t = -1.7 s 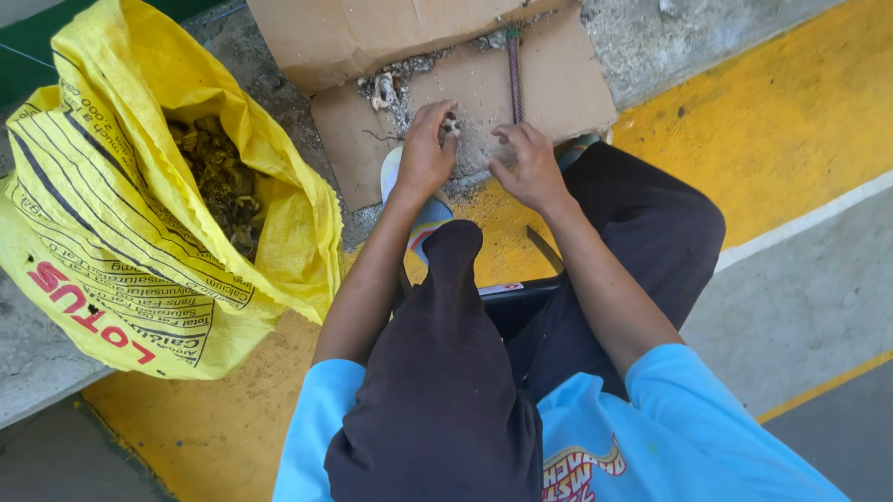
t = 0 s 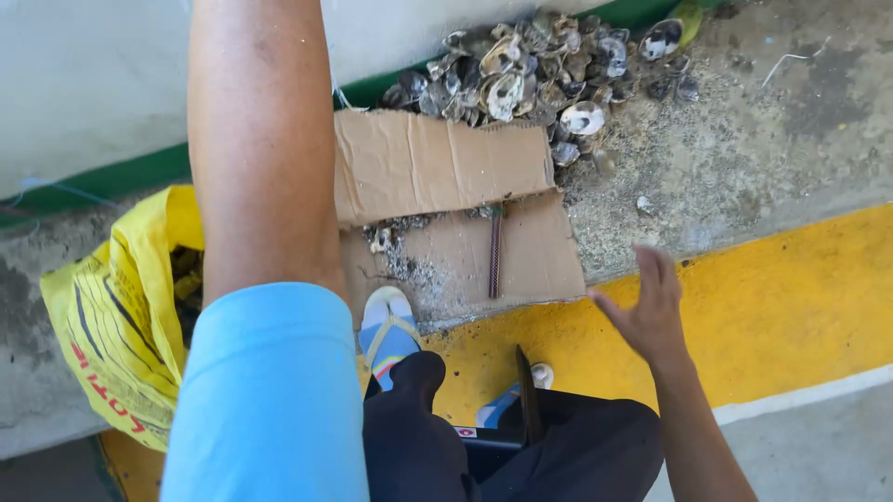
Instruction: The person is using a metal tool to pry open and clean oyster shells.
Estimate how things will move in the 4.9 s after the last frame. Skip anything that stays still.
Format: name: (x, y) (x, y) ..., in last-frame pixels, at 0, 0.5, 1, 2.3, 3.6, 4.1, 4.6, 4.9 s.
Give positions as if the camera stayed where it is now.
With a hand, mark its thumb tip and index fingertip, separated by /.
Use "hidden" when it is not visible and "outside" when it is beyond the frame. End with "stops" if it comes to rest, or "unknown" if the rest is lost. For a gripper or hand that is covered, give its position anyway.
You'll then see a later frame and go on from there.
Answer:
metal rod tool with green pointed head: (495, 251) (495, 251) (495, 251) (480, 216) (680, 212) (711, 249) (581, 238) (477, 248)
small pale oyster shell: (381, 240) (381, 240) (381, 240) hidden (395, 220) (400, 221) (391, 223) (391, 217)
right hand: (590, 297)/(632, 249) (572, 342)/(589, 316) (534, 345)/(552, 320) (505, 239)/(518, 236) (648, 223)/(660, 203) (682, 258)/(671, 241) (608, 248)/(597, 247) (520, 265)/(513, 262)

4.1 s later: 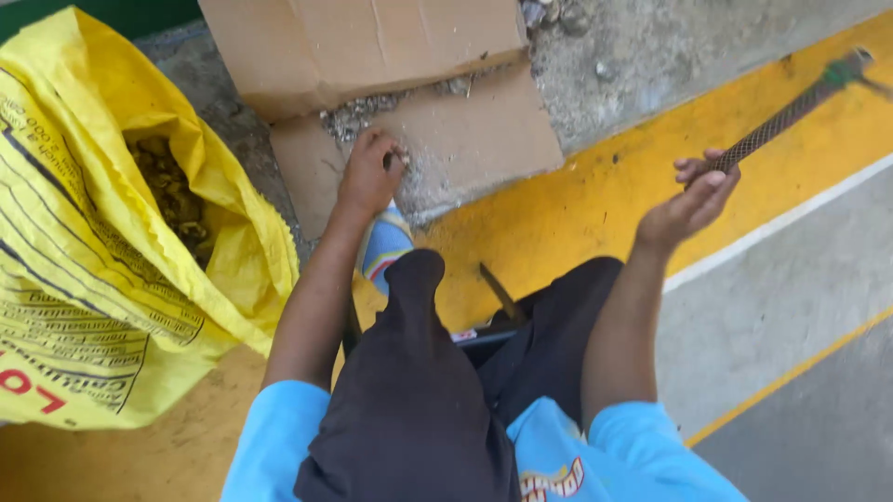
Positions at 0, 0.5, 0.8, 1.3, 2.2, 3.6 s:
metal rod tool with green pointed head: (774, 124) (616, 145) (517, 162) (471, 185) (457, 196) (433, 202)
left hand: (396, 153)/(395, 144) (391, 155)/(388, 144) (397, 165)/(398, 136) (404, 171)/(408, 132) (404, 173)/(409, 139) (393, 171)/(397, 145)
right hand: (700, 161)/(682, 150) (613, 169)/(599, 171) (532, 194)/(521, 194) (486, 210)/(493, 197) (477, 212)/(489, 203) (464, 219)/(469, 202)

